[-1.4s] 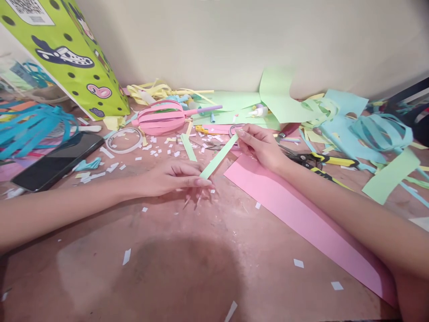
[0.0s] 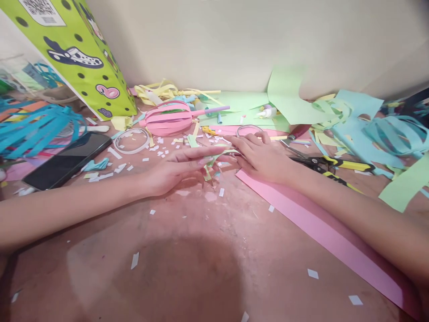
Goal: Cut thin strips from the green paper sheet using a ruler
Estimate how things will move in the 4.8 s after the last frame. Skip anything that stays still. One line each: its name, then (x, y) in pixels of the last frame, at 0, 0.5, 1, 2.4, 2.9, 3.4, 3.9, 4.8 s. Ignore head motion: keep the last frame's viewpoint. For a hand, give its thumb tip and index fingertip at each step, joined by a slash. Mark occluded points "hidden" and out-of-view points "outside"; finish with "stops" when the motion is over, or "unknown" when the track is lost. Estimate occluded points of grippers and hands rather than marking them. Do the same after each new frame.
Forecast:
thin green paper strip: (220, 155) (214, 151) (210, 143) (202, 144) (204, 140) (203, 145) stops
small pink-handled snips: (230, 149) (232, 149) (248, 133) (229, 166) (229, 166) (230, 165) (232, 165) (232, 168)
left hand: (213, 164)/(224, 151) (211, 159)/(220, 144) (207, 147)/(210, 127) (211, 143)/(199, 150) (212, 145)/(200, 150) (210, 146)/(198, 150) (212, 146)/(199, 152) (208, 148)/(200, 153)
right hand: (235, 156)/(223, 138) (234, 154)/(229, 133) (247, 141)/(246, 125) (234, 169)/(212, 154) (234, 169)/(213, 154) (234, 170)/(215, 152) (239, 167)/(216, 151) (234, 171)/(215, 158)

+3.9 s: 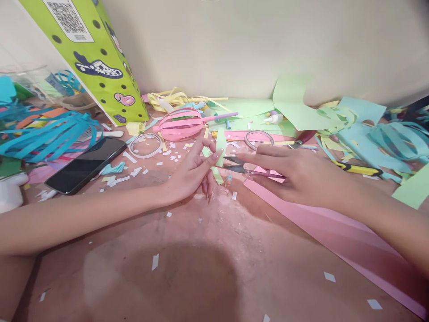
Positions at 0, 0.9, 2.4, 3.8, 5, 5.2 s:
thin green paper strip: (221, 150) (221, 150) (225, 151) (225, 160) stops
small pink-handled snips: (249, 169) (250, 172) (253, 171) (236, 188) stops
left hand: (231, 151)/(214, 157) (226, 153)/(215, 157) (225, 153)/(220, 161) (235, 171)/(225, 158) (235, 175)/(218, 155) (233, 174)/(218, 154)
right hand: (255, 171)/(231, 155) (251, 175)/(230, 162) (257, 171)/(238, 160) (229, 195)/(230, 180) (228, 195)/(233, 188) (229, 192)/(234, 189)

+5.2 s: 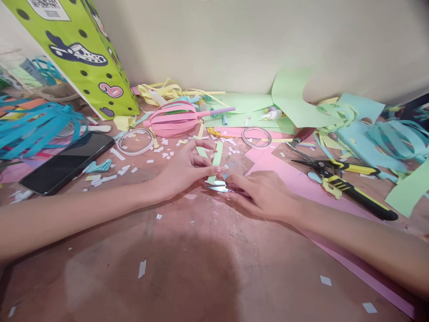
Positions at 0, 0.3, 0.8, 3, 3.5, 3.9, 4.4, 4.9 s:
thin green paper strip: (217, 160) (216, 158) (216, 154) hidden (208, 173) stops
small pink-handled snips: (229, 189) (228, 186) (225, 191) hidden hidden (152, 158) stops
wide green paper sheet: (294, 101) (294, 101) (294, 101) (281, 138) (282, 151) (257, 168) (252, 164) (254, 163)
left hand: (228, 173)/(213, 152) (225, 170)/(212, 151) (224, 162)/(211, 149) unknown
right hand: (224, 193)/(230, 189) (225, 190)/(226, 183) (218, 201)/(219, 186) (325, 186)/(284, 161) (295, 194)/(267, 181) (275, 213)/(248, 199) (252, 214)/(221, 201) (252, 215)/(225, 190)

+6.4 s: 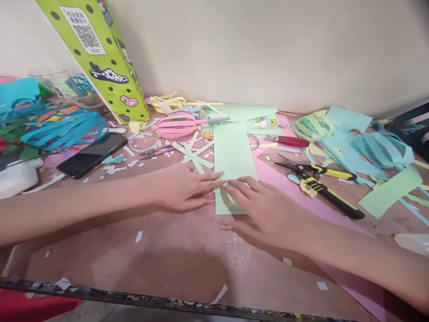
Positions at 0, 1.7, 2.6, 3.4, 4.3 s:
wide green paper sheet: (234, 165) (239, 170) (228, 167) (228, 171) (227, 167)
clear plastic triangle ruler: (208, 197) (197, 202) (197, 202) (195, 211) (197, 192)
left hand: (212, 202)/(223, 185) (211, 194)/(213, 195) unknown
right hand: (222, 223)/(221, 188) (248, 162)/(239, 148) (240, 214)/(223, 191) (242, 224)/(221, 185) (245, 220)/(219, 193)

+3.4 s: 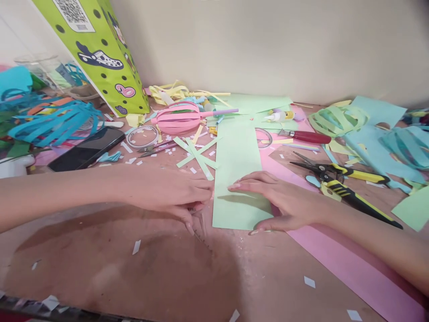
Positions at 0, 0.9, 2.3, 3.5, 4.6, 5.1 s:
clear plastic triangle ruler: (200, 224) (204, 203) (212, 208) stops
left hand: (198, 222)/(189, 212) (189, 218)/(214, 223) (186, 282)/(226, 230) (186, 282)/(229, 234) (187, 274)/(228, 231) (193, 265)/(228, 232)
right hand: (254, 235)/(229, 188) (258, 229)/(228, 199) (271, 218)/(242, 213) (276, 217)/(248, 221) (274, 217)/(249, 221) (273, 216)/(250, 221)

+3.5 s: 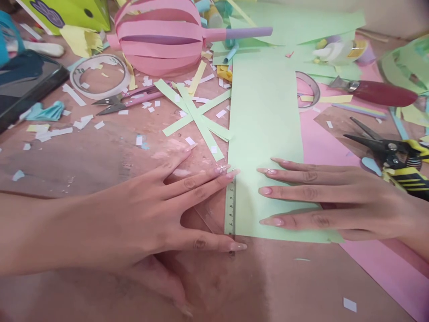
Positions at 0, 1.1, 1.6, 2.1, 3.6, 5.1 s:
wide green paper sheet: (267, 141) (267, 142) (267, 142) (266, 144) (262, 133) (257, 126)
left hand: (183, 296)/(245, 245) (183, 283)/(243, 241) (191, 279)/(244, 242) (188, 281)/(239, 240) (189, 285)/(239, 241) (192, 281)/(239, 241)
right hand: (327, 230)/(272, 223) (318, 226)/(272, 222) (317, 225)/(274, 222) (366, 257)/(294, 234) (288, 196)/(285, 191) (218, 157)/(240, 155)

